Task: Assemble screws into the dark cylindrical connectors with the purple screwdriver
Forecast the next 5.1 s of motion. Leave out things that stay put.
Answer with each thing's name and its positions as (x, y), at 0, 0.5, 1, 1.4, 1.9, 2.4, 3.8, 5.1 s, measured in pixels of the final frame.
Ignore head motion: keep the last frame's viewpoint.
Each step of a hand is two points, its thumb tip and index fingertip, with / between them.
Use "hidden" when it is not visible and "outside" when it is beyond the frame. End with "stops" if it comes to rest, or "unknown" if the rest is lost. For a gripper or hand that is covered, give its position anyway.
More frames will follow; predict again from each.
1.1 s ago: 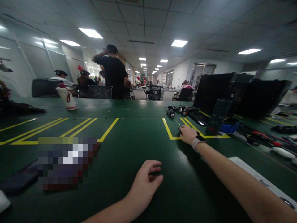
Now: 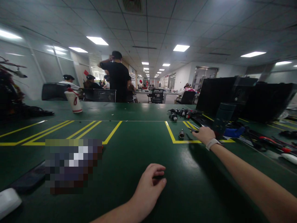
purple screwdriver: (194, 131) (166, 156) (170, 136) (169, 130) (174, 131) (182, 152) (182, 157) (178, 196)
dark cylindrical connector: (196, 131) (161, 162) (160, 170) (161, 172) (160, 171) (162, 165) (155, 159) (156, 169)
left hand: (165, 181)/(167, 170) (161, 166)/(158, 150) (162, 177)/(165, 167) (163, 181)/(166, 170) (159, 179)/(168, 169) (158, 184)/(169, 179) (155, 165)/(154, 152) (158, 168)/(158, 160)
right hand: (193, 132)/(195, 130) (163, 161)/(164, 167) (165, 138)/(166, 142) (167, 135)/(167, 131) (169, 132)/(168, 129) (181, 146)/(177, 152) (178, 151)/(178, 157) (172, 197)/(163, 196)

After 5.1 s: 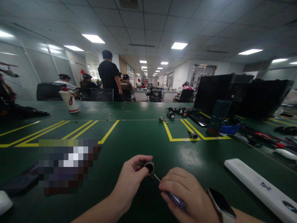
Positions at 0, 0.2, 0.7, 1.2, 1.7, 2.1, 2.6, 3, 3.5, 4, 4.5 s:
purple screwdriver: (171, 195) (171, 194) (171, 195) (170, 194) (176, 168) (172, 171) (176, 171) (175, 173) (172, 191) (174, 193) (171, 171)
dark cylindrical connector: (149, 168) (150, 169) (148, 169) (148, 169) (142, 159) (143, 159) (144, 159) (147, 163) (147, 169) (147, 169) (143, 160)
left hand: (153, 166)/(153, 159) (153, 167)/(154, 161) (153, 167)/(153, 161) (152, 167)/(152, 161) (143, 160)/(144, 151) (145, 161)/(145, 151) (146, 163)/(147, 152) (149, 165)/(149, 155) (151, 165)/(152, 159) (150, 164)/(152, 159) (146, 159)/(147, 153)
right hand: (165, 195)/(156, 195) (165, 193)/(157, 192) (165, 191)/(158, 196) (165, 189)/(159, 194) (169, 162)/(171, 173) (163, 166)/(166, 178) (166, 167)/(170, 179) (170, 173)/(167, 179) (166, 190)/(159, 192) (167, 190)/(162, 193) (163, 167)/(165, 179)

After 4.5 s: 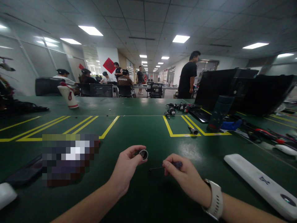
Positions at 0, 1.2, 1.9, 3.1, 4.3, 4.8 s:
purple screwdriver: (172, 165) (180, 174) (177, 187) (173, 141) (197, 127) (159, 155)
dark cylindrical connector: (143, 155) (150, 162) (150, 167) (171, 142) (179, 130) (179, 130)
dark cylindrical connector: (194, 131) (194, 131) (194, 131) (194, 131) (196, 127) (153, 161)
left hand: (146, 154)/(147, 147) (152, 165)/(153, 155) (152, 163)/(156, 158) (161, 166)/(156, 154) (159, 176)/(162, 166) (155, 174)/(164, 159)
right hand: (164, 161)/(166, 173) (174, 171)/(171, 180) (169, 185)/(164, 189) (168, 144)/(166, 138) (191, 127)/(192, 127) (150, 162)/(149, 165)

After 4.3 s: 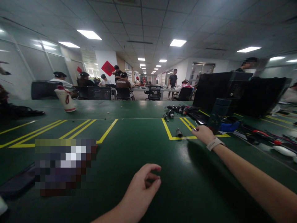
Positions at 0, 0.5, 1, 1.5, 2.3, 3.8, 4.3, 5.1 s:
purple screwdriver: (196, 129) (158, 160) (169, 159) (170, 159) (173, 154) (174, 169) (173, 167) (170, 165)
dark cylindrical connector: (195, 130) (152, 167) (151, 167) (146, 158) (146, 158) (142, 163) stops
left hand: (159, 181)/(162, 171) (155, 180)/(163, 163) (147, 177)/(159, 169) (146, 163)/(148, 150) (145, 160)/(146, 149) (145, 159)/(145, 155) (144, 162)/(145, 154) (144, 163)/(145, 154)
right hand: (190, 130)/(191, 129) (149, 167)/(148, 170) (170, 165)/(162, 152) (167, 154)/(165, 161) (171, 148)/(168, 154) (168, 168)/(164, 173) (167, 165)/(166, 173) (163, 165)/(162, 170)

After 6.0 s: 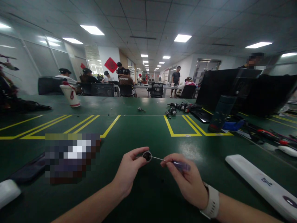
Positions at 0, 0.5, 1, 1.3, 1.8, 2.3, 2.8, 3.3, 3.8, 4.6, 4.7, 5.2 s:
purple screwdriver: (174, 164) (168, 181) (174, 176) (177, 154) (174, 156) (173, 159) (173, 162) (172, 164) (176, 161) (174, 169) (174, 169) (174, 173)
dark cylindrical connector: (147, 157) (148, 160) (148, 161) (148, 159) (148, 159) (149, 160) (149, 161) (152, 166) (158, 175) (155, 175) (154, 173) (153, 172)
left hand: (148, 158)/(148, 148) (152, 159)/(152, 151) (152, 159)/(152, 151) (150, 159)/(151, 150) (150, 159)/(151, 150) (151, 160)/(152, 151) (151, 161)/(152, 152) (154, 166)/(157, 156) (160, 177)/(165, 166) (158, 176)/(160, 165) (157, 175)/(159, 165) (156, 173)/(158, 163)
right hand: (169, 163)/(165, 164) (162, 178)/(155, 177) (167, 174)/(162, 175) (170, 151)/(172, 160) (166, 156)/(168, 164) (165, 159)/(167, 167) (166, 162)/(166, 171) (166, 162)/(167, 171) (169, 159)/(171, 171) (165, 169)/(166, 178) (165, 170)/(166, 179) (166, 172)/(166, 181)

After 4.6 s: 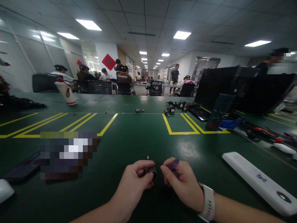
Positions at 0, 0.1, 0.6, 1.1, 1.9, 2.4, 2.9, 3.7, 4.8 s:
purple screwdriver: (170, 167) (170, 167) (171, 171) (172, 177) (175, 158) (180, 159) (173, 183) (172, 187) (177, 185)
dark cylindrical connector: (151, 173) (150, 172) (149, 171) (146, 165) (146, 161) (151, 163) (152, 165) (149, 167) (148, 164)
left hand: (155, 174)/(157, 163) (154, 173)/(156, 163) (153, 171)/(154, 161) (148, 163)/(149, 155) (147, 162)/(148, 152) (153, 165)/(152, 152) (154, 165)/(154, 152) (151, 165)/(155, 158) (150, 161)/(154, 156)
right hand: (162, 167)/(162, 176) (162, 168)/(162, 177) (162, 170)/(163, 179) (164, 178)/(163, 182) (170, 155)/(169, 160) (174, 158)/(172, 160) (164, 183)/(158, 180) (164, 187)/(157, 183) (167, 186)/(161, 183)

